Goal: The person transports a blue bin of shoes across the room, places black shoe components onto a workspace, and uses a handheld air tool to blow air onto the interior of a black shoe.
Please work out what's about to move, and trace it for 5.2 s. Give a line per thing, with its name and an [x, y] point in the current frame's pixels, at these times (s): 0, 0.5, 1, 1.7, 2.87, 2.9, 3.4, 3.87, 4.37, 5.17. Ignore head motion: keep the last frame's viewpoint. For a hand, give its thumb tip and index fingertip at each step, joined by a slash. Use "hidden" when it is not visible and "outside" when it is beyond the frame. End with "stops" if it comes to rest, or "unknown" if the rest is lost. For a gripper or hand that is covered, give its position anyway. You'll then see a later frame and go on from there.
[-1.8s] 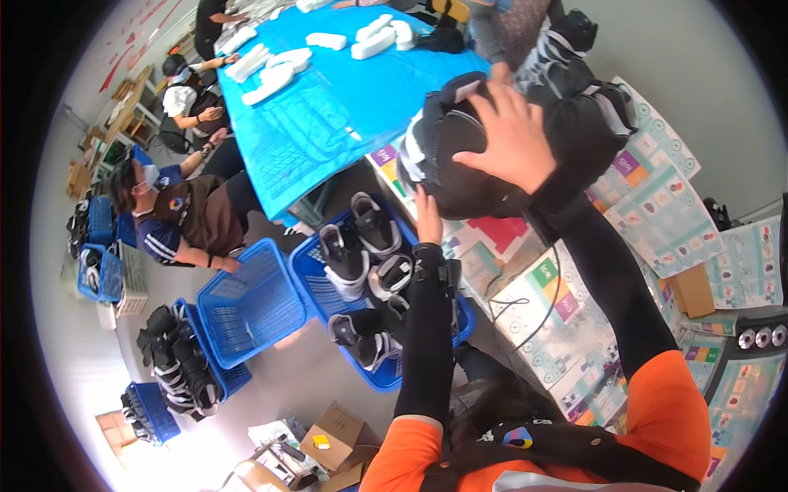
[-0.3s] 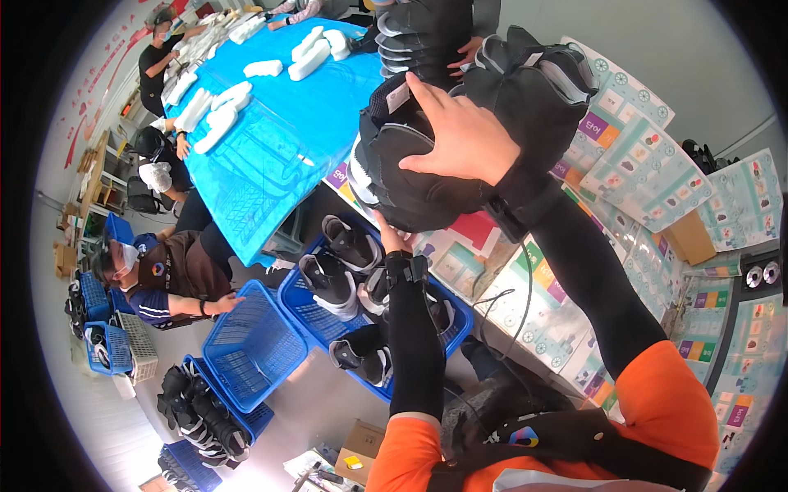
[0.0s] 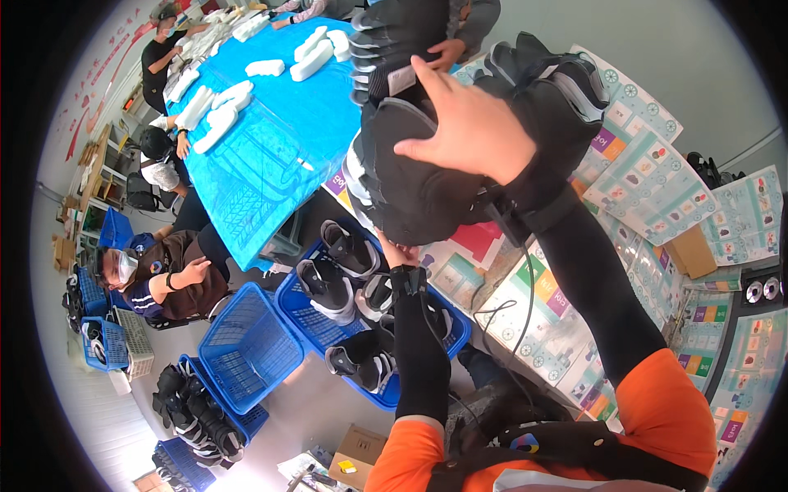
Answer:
stack of black shoe uppers: [412, 170] [425, 195] [411, 177] [414, 181] [435, 182] stops
blue basket of shoe uppers: [364, 314] [364, 314] [364, 314] [364, 314] [364, 314] [364, 314] [406, 296] [393, 294] [410, 323] [441, 337]
left hand: [376, 227]/[396, 221] [439, 268]/[396, 252] [450, 224]/[409, 207] [450, 283]/[392, 263] [298, 370]/[292, 367] [298, 364]/[293, 359] [327, 308]/[325, 310] [333, 323]/[332, 326] [356, 361]/[354, 360] [356, 363]/[361, 369]
right hand: [408, 143]/[422, 58] [417, 131]/[434, 93] [419, 188]/[430, 141] [452, 259]/[472, 177] [436, 363]/[440, 366] [435, 363]/[438, 366] [442, 356]/[444, 359] [431, 359]/[439, 364] [458, 391]/[464, 396] [467, 401]/[466, 405]

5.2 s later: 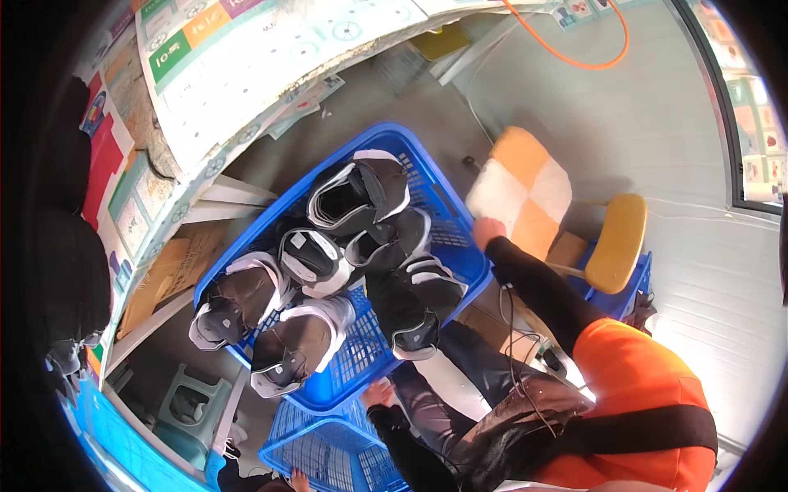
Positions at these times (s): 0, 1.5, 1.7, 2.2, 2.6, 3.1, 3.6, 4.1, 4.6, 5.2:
blue basket of shoe uppers: [345, 271] [369, 262] [368, 260] [359, 274] stops
open cardboard box: [172, 271] [172, 271] [172, 271] [192, 281] [201, 313] [208, 354] [189, 394] stops
stack of white foam pads: hidden hidden hidden hidden [210, 278] [210, 278] [209, 278] [218, 331] [240, 491] outside
thick stack of white foam pads: hidden hidden hidden hidden hidden [178, 432] [178, 432] [178, 432] [178, 432] [217, 392]
chair with orange checkered cushion: [522, 194] [557, 180] [545, 184] [541, 189] stops
left hand: [389, 387]/[398, 382] [331, 378]/[318, 371] [333, 366]/[305, 360] [152, 332]/[139, 320] [183, 349]/[184, 347] [246, 417]/[246, 416] [179, 344]/[149, 335] [207, 420]/[185, 414] outside outside
right hand: [474, 228]/[479, 230] [536, 209]/[539, 188] [508, 207]/[505, 182] [399, 399]/[382, 388] [407, 433]/[395, 422] [362, 453]/[345, 440] [338, 436]/[328, 423] [178, 415]/[153, 381] outside [236, 401]/[207, 373]

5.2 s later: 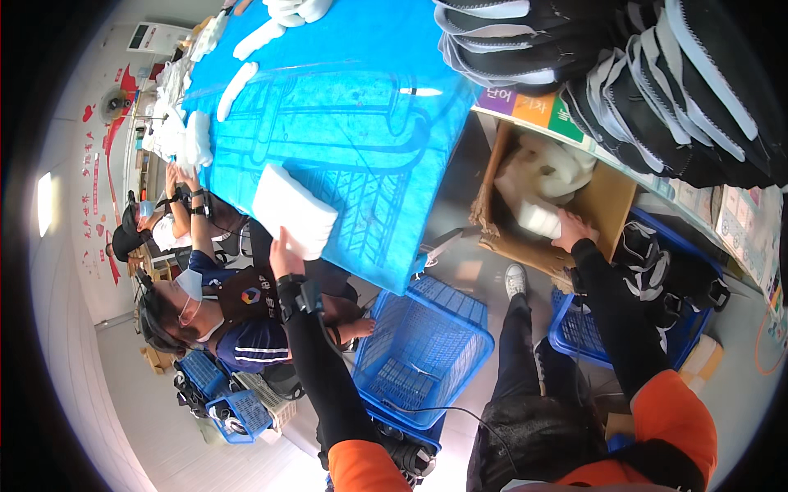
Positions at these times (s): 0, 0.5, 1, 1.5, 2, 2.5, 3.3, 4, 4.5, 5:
open cardboard box: [554, 203] [554, 203] [554, 203] [554, 203] [553, 194] [548, 192] [545, 187] [545, 182] [547, 189] [552, 197]
thick stack of white foam pads: [548, 221] [570, 224] [322, 143] [324, 139] stops
wavy white foam pad bundle: hidden hidden hidden hidden hidden hidden [552, 171] [562, 157] [562, 189] [558, 232]
curved white foam pad bundle: hidden hidden hidden hidden hidden hidden hidden [582, 159] [581, 166] [603, 229]
left hand: [275, 228]/[286, 223] [336, 297]/[332, 292] [439, 345]/[439, 339] [454, 323]/[457, 318] [526, 197]/[516, 187] [496, 199]/[480, 188] [491, 208]/[483, 198] [494, 207]/[486, 199] [491, 210]/[483, 201] [521, 243]/[497, 234]
right hand: [554, 245]/[561, 207] [600, 288]/[607, 238] [341, 158]/[337, 146] [355, 170]/[368, 167] [577, 251]/[586, 242] [558, 164]/[572, 151] [555, 169]/[558, 172] [548, 167]/[555, 169] [577, 179]/[575, 182] [614, 270]/[601, 259]

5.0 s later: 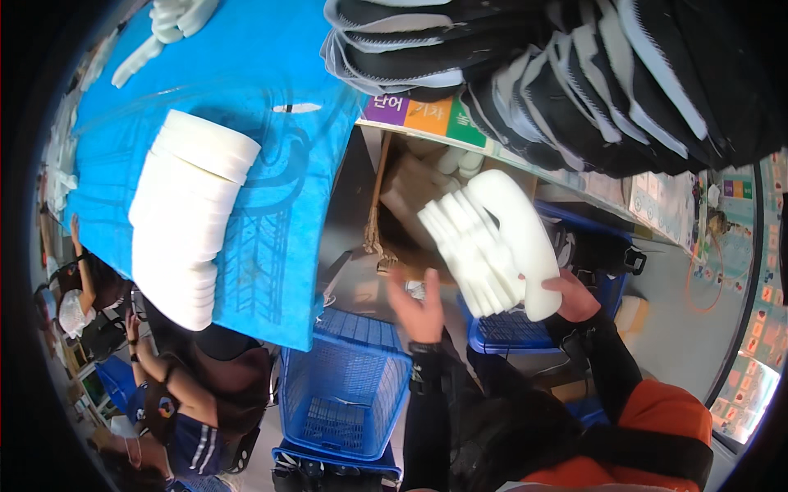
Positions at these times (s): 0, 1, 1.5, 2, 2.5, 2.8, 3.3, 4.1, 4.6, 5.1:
blue basket of shoe uppers: [573, 264] [573, 264] [573, 264] [573, 264] [573, 264] [569, 271] [527, 270] [454, 258] [454, 277] [454, 277]
open cardboard box: [425, 197] [425, 197] [425, 197] [447, 183] [464, 144] [471, 127] [471, 127] [471, 127] hidden hidden
wavy white foam pad bundle: [470, 252] [241, 280] [207, 298] stops
curved white foam pad bundle: [523, 240] [271, 177] [264, 170] stops
left hand: [431, 275]/[400, 269] [239, 369]/[187, 338] [389, 318]/[365, 311] [454, 187]/[450, 187] [491, 257]/[471, 248] [495, 265]/[486, 261] [459, 269]/[447, 265] [348, 240]/[338, 232] [430, 380]/[424, 383] [558, 403]/[551, 396]
right hand: [547, 282]/[526, 272] [276, 228]/[299, 192] [452, 276]/[445, 287] [505, 201]/[501, 199] [555, 335]/[543, 328] [580, 357]/[572, 358] [557, 340]/[553, 337] [481, 342]/[473, 344] [591, 324]/[586, 322] [684, 296]/[679, 297]

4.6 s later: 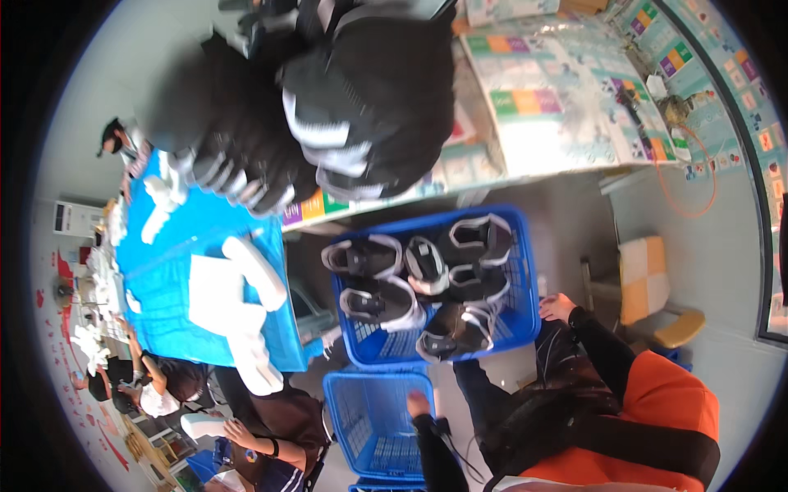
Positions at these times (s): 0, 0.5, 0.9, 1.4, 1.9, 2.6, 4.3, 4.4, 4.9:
black shoe upper with gray lining: [480, 240] [480, 240] [480, 240] [480, 240] [480, 240] [488, 252] [657, 261] [642, 252] [668, 215]
left hand: [418, 389]/[418, 392] [507, 385]/[503, 380] [536, 375]/[523, 370] [585, 389]/[579, 389] [558, 350]/[550, 349] [488, 253]/[487, 269] [707, 359]/[698, 354] [666, 426]/[664, 398] unknown
right hand: [543, 305]/[540, 305] [630, 233]/[626, 238] [654, 250]/[649, 251] [645, 210]/[639, 207] [642, 220]/[636, 215] [674, 207]/[671, 203] [712, 230]/[708, 231] [698, 207]/[693, 203] [757, 163]/[757, 139]

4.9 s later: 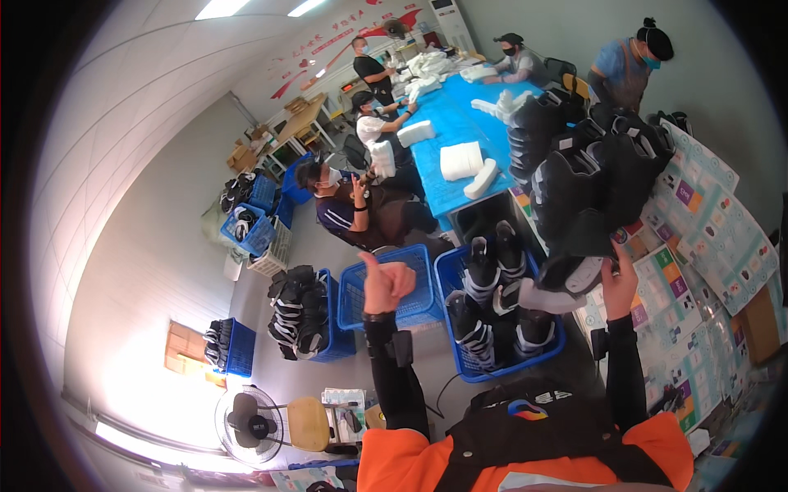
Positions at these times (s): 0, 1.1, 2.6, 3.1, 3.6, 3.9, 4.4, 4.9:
black shoe upper with gray lining: [570, 262] [511, 317] [512, 306] [505, 321] [503, 320] [506, 322] stops
left hand: [367, 254]/[397, 288] [499, 323]/[495, 299] [492, 382]/[479, 370] [400, 279]/[388, 262] [497, 317]/[497, 306] [495, 312]/[496, 307] stops
right hand: [608, 262]/[613, 244] [552, 306]/[550, 281] [541, 314]/[537, 293] [540, 313]/[539, 292] [532, 317]/[534, 301] [532, 316]/[533, 300] [530, 313]/[531, 305] [536, 308]/[535, 307]

